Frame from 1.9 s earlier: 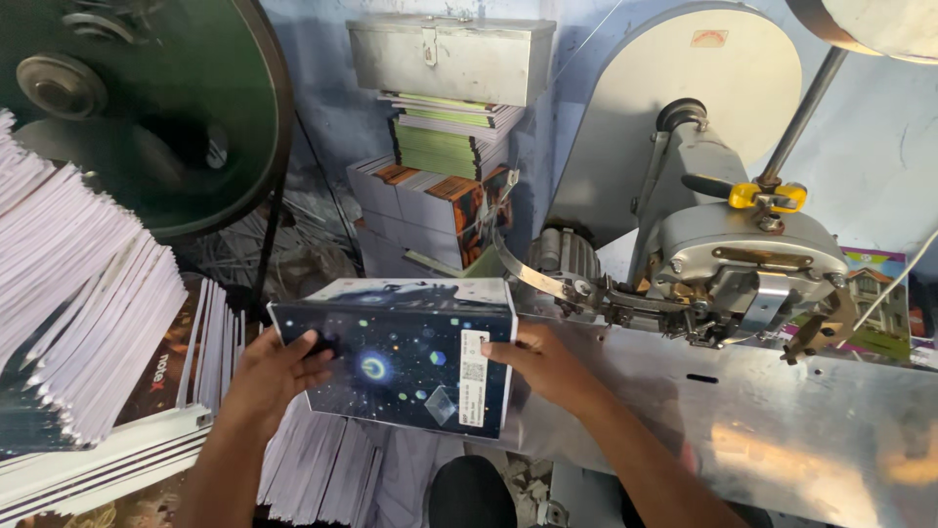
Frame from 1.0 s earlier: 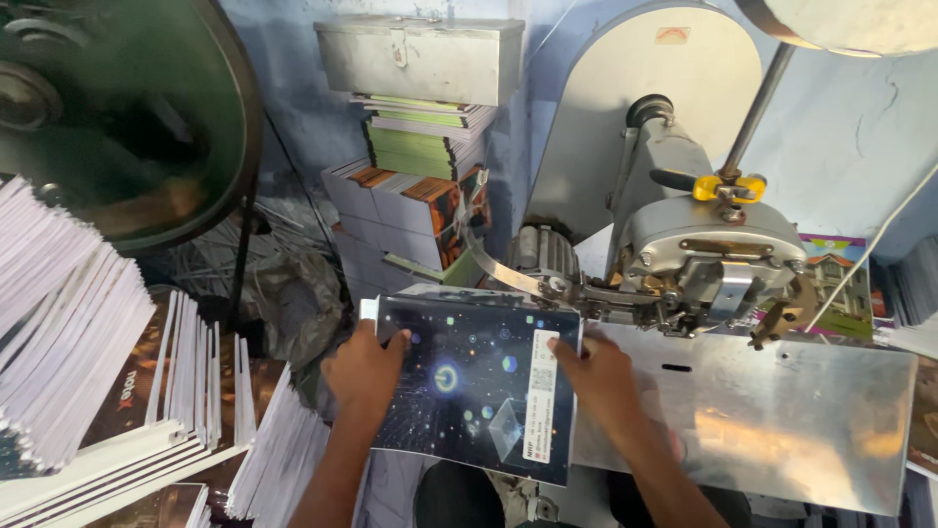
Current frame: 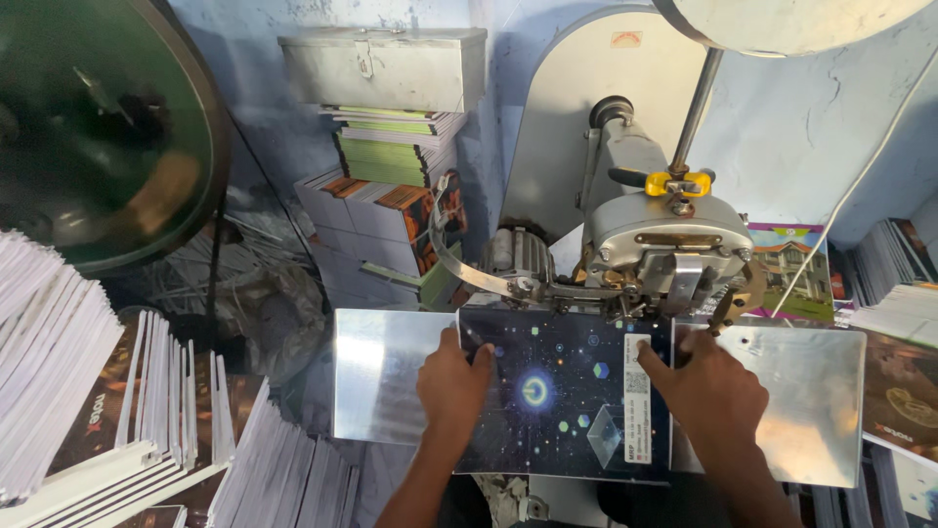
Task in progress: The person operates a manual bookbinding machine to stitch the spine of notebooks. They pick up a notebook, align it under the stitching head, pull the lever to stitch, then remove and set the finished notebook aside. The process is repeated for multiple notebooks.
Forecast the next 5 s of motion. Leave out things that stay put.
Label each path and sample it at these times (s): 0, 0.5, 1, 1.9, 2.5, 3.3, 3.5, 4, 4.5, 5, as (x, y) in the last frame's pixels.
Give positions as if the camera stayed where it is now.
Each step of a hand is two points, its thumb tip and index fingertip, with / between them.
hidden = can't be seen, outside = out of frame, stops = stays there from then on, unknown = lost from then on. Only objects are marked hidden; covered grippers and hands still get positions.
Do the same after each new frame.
blue and white notebook with a face on the cover: (563, 393) (568, 396) (578, 398) (646, 400) (659, 401) (715, 402) (725, 402) (732, 404) (738, 405) (817, 399)
left hand: (490, 348)/(462, 345) (495, 348)/(466, 338) (503, 353)/(488, 327) (569, 357)/(557, 328) (577, 364)/(568, 329) (620, 385)/(616, 340) (627, 387)/(625, 343) (631, 388)/(630, 341) (638, 410)/(635, 339) (773, 469)/(734, 393)
right hand: (644, 352)/(679, 357) (653, 357)/(673, 317) (662, 358)/(679, 316) (668, 359)/(683, 314) (677, 361)/(694, 314) (675, 347)/(688, 316) (682, 348)/(696, 317) (688, 348)/(701, 318) (740, 374)/(736, 316) (825, 374)/(828, 329)

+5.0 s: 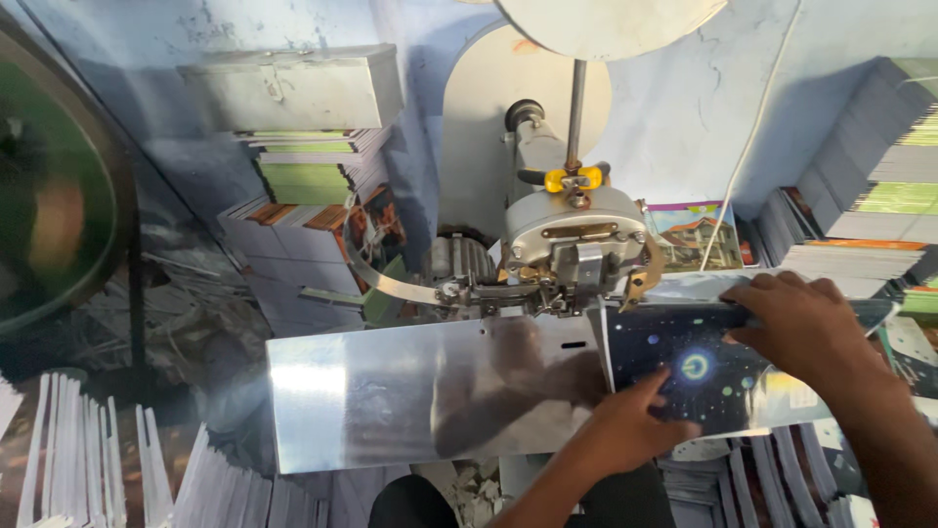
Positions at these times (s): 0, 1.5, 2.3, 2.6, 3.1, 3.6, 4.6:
blue and white notebook with a face on the cover: (725, 364) (813, 311) (802, 318) (817, 327) (902, 338) (868, 396) (881, 455)
left hand: (692, 436)/(659, 369) (747, 339)/(750, 339) (723, 339)/(721, 334) (738, 330)/(738, 325) (703, 339)/(700, 321) (676, 353)/(678, 342) (638, 365)/(630, 338)
right hand: (731, 339)/(728, 297) (832, 408)/(865, 378) (873, 446)/(897, 425) (916, 446)/(931, 426) outside (918, 471)/(930, 464) (805, 387)/(829, 407)

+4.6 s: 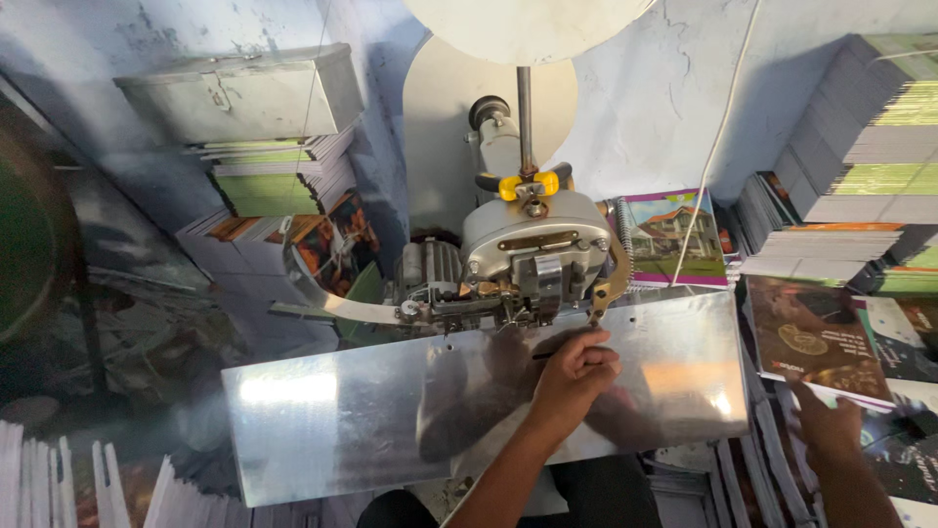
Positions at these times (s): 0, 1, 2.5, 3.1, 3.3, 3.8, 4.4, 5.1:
left hand: (612, 369)/(605, 338) (561, 400)/(550, 349) outside outside outside outside outside outside
right hand: (786, 375)/(811, 392) (585, 359)/(590, 322) (376, 392)/(365, 350) (378, 393)/(370, 351) (379, 393)/(370, 351) (379, 396)/(372, 353) outside (111, 467)/(114, 441)

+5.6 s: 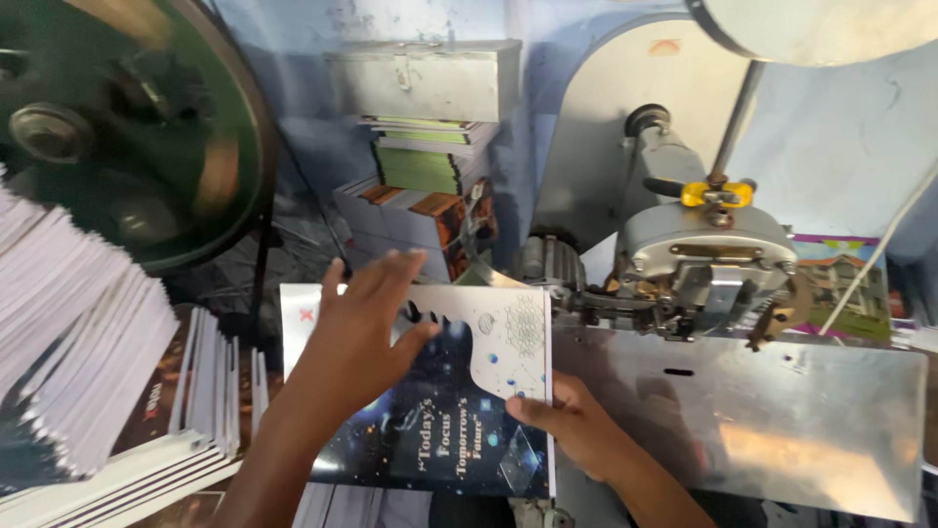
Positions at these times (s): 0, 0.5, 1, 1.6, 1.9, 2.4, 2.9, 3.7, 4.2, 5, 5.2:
blue and white notebook with a face on the cover: (422, 389) (517, 408) (556, 455) (556, 452) (531, 432) (492, 437) (363, 381) (409, 379) (428, 385) (482, 393) (499, 395)
left hand: (428, 330)/(417, 263) (533, 353)/(535, 329) (452, 378)/(434, 381) (456, 479)/(460, 434) (432, 478)/(430, 436) (363, 449)/(364, 417) (250, 412)/(255, 393) (336, 351)/(337, 346) (359, 351)/(337, 324) (410, 357)/(386, 322) (426, 359)/(406, 325)
right hand: (513, 404)/(497, 385) (608, 432)/(593, 409) (662, 474)/(662, 433) (659, 471)/(652, 440) (705, 485)/(670, 438) (624, 513)/(595, 486) (492, 464)/(470, 452) (495, 360)/(494, 370) (508, 362)/(509, 372) (568, 364)/(575, 375) (587, 366)/(598, 381)

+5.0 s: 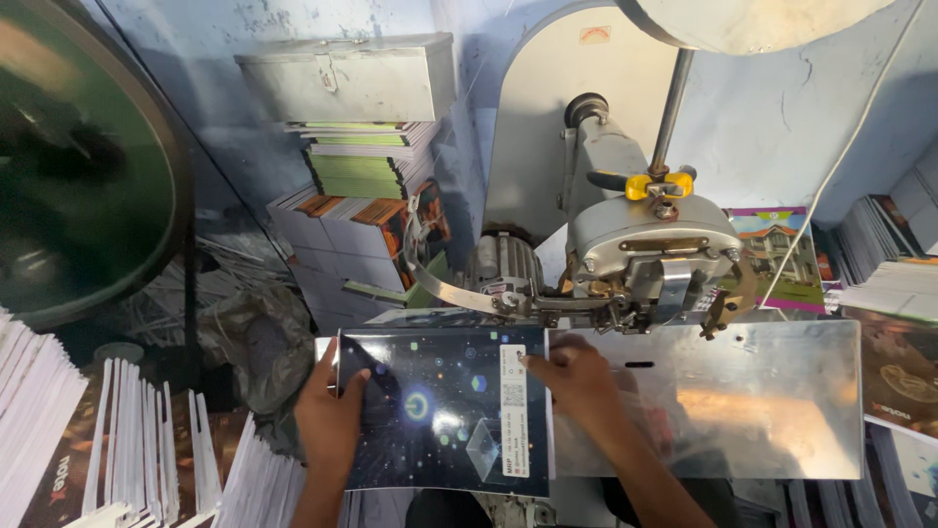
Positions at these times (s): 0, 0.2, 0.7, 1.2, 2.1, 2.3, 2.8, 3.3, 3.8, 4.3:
blue and white notebook with a face on the cover: (443, 408) (461, 407) (524, 405) (560, 401) (565, 405) (574, 404) (633, 403) (640, 402) (662, 401) (704, 401)
left hand: (365, 375)/(335, 341) (383, 375)/(358, 342) (439, 369)/(416, 338) (474, 367)/(452, 335) (481, 369)/(459, 338) (489, 370)/(469, 338) (546, 369)/(529, 336) (550, 374)/(534, 335) (567, 385)/(552, 335) (605, 391)/(592, 337)
right hand: (529, 362)/(538, 372) (548, 362)/(561, 375) (614, 356)/(625, 374) (643, 357)/(683, 347) (657, 374)/(669, 323) (661, 370)/(674, 317) (651, 365)/(667, 319) (657, 365)/(675, 315) (662, 358)/(675, 311) (662, 339)/(663, 319)

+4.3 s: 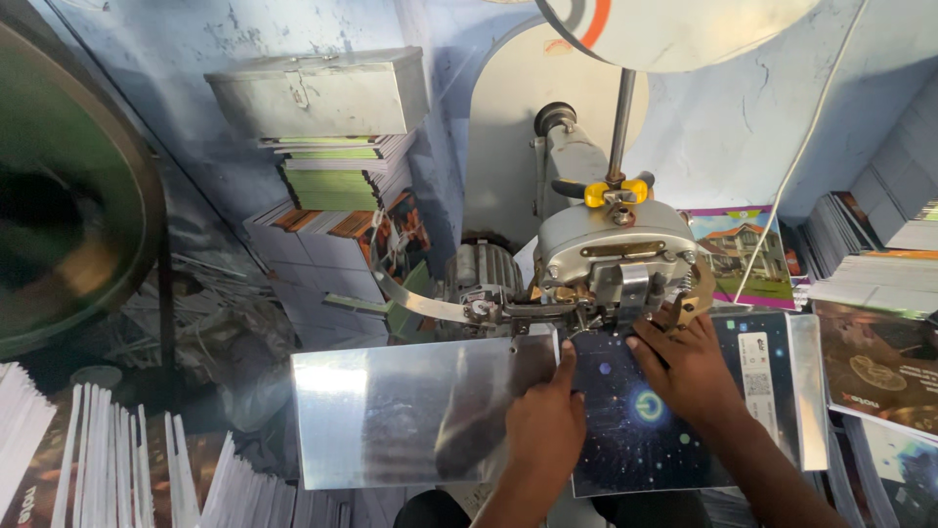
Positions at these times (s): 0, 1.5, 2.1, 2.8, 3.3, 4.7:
blue and white notebook with a face on the cover: (679, 405) (699, 403) (745, 397) (794, 389) (894, 378) (841, 355)
left hand: (582, 399)/(568, 345) (601, 411)/(585, 344) (666, 434)/(645, 365) (864, 465)/(820, 391) (912, 443)/(889, 388) (734, 328)/(733, 338)
right hand: (635, 345)/(636, 324) (687, 370)/(680, 324) (737, 361)/(729, 295) (867, 416)/(871, 380) (826, 475)/(869, 408) (906, 490)/(907, 476)

